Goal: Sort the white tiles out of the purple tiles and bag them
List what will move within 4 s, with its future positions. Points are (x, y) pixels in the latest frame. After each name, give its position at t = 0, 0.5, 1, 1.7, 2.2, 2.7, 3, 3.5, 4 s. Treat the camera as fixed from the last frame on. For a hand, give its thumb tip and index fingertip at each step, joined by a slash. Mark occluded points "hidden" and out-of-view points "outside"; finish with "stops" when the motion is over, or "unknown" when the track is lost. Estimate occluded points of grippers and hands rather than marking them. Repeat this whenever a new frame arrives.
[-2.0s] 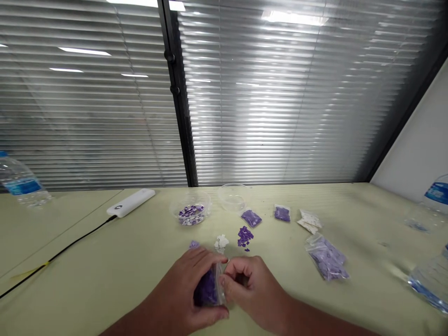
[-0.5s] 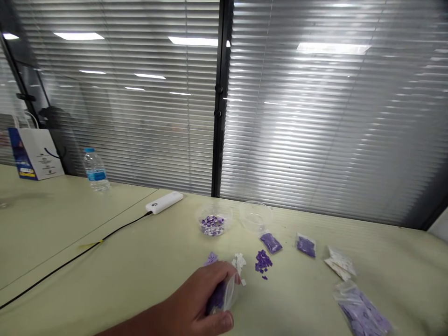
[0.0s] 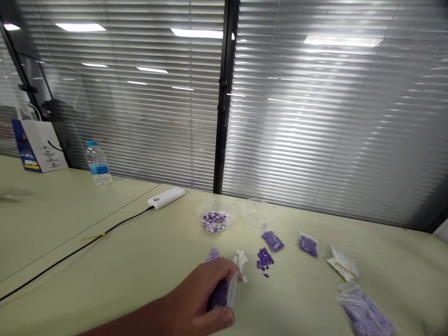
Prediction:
small clear zip bag of dark purple tiles: (223, 293) (231, 284) (241, 271) (249, 275) (248, 278) (251, 278) (253, 278) (253, 287) (254, 291)
left hand: (237, 317)/(238, 290) (240, 307)/(249, 287) (246, 257)/(253, 277) (251, 268)/(259, 283) (246, 270)/(260, 292) unknown

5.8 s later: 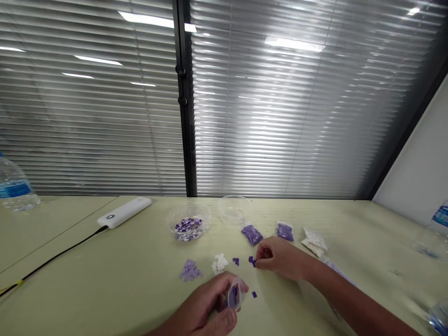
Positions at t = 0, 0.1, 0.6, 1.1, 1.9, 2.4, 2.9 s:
small clear zip bag of dark purple tiles: hidden (233, 297) (233, 298) (233, 300) (236, 321) (235, 311) (235, 301)
bunch of loose dark purple tiles: (253, 261) (254, 263) (239, 281) (236, 262) (253, 264) (246, 278) (258, 268)
right hand: (259, 264)/(262, 267) (264, 268)/(266, 269) (243, 289)/(246, 288) (240, 261)/(241, 279) (255, 268)/(254, 267) (246, 278)/(246, 280) (248, 259)/(246, 264)

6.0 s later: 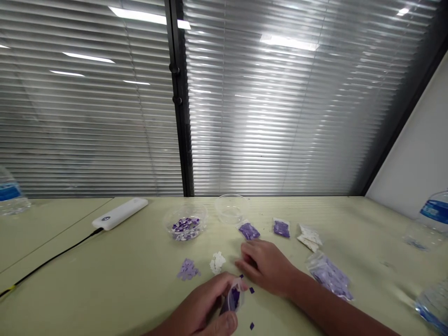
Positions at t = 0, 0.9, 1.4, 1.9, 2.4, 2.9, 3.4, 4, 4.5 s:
bunch of loose dark purple tiles: (254, 265) (254, 265) (252, 301) (251, 285) (251, 283) (255, 282) (251, 282) (254, 288) (239, 287)
right hand: (241, 263)/(250, 269) (256, 264)/(247, 276) outside/(249, 304) (250, 267)/(245, 269) (257, 299)/(240, 276) (252, 275)/(248, 277) (251, 283)/(251, 282) (266, 294)/(265, 297) (243, 291)/(245, 290)

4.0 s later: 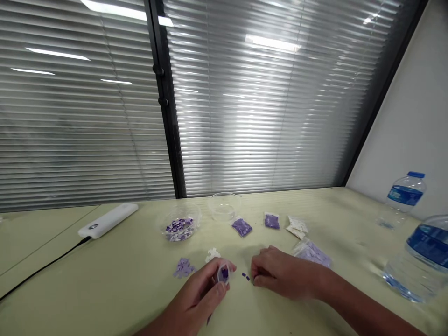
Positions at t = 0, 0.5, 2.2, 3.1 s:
small clear zip bag of dark purple tiles: (222, 277) hidden (225, 287) (226, 286)
bunch of loose dark purple tiles: (247, 277) (233, 277) (247, 274) (244, 274)
right hand: (258, 281)/(258, 284) (236, 279)/(239, 279) (250, 263)/(253, 268) (246, 283)/(247, 273)

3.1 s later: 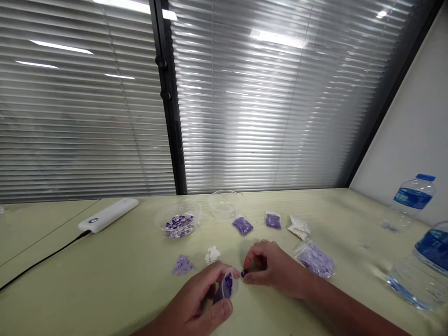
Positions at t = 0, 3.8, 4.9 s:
left hand: (231, 300)/(239, 277) (238, 304)/(234, 302) (234, 302)/(238, 288)
right hand: (246, 283)/(247, 273) (239, 282)/(244, 286) (255, 292)/(253, 277)

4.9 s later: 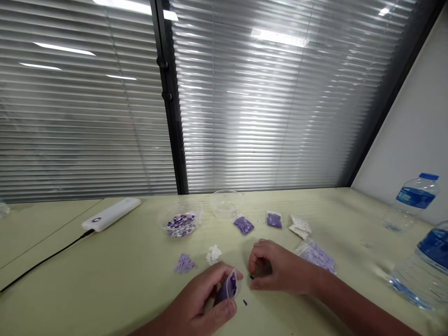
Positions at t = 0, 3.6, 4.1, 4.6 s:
left hand: (235, 300)/(239, 287) (239, 301)/(237, 297) unknown
right hand: (256, 291)/(255, 276) (239, 287)/(253, 274) (242, 284)/(253, 274) (242, 266)/(256, 266)

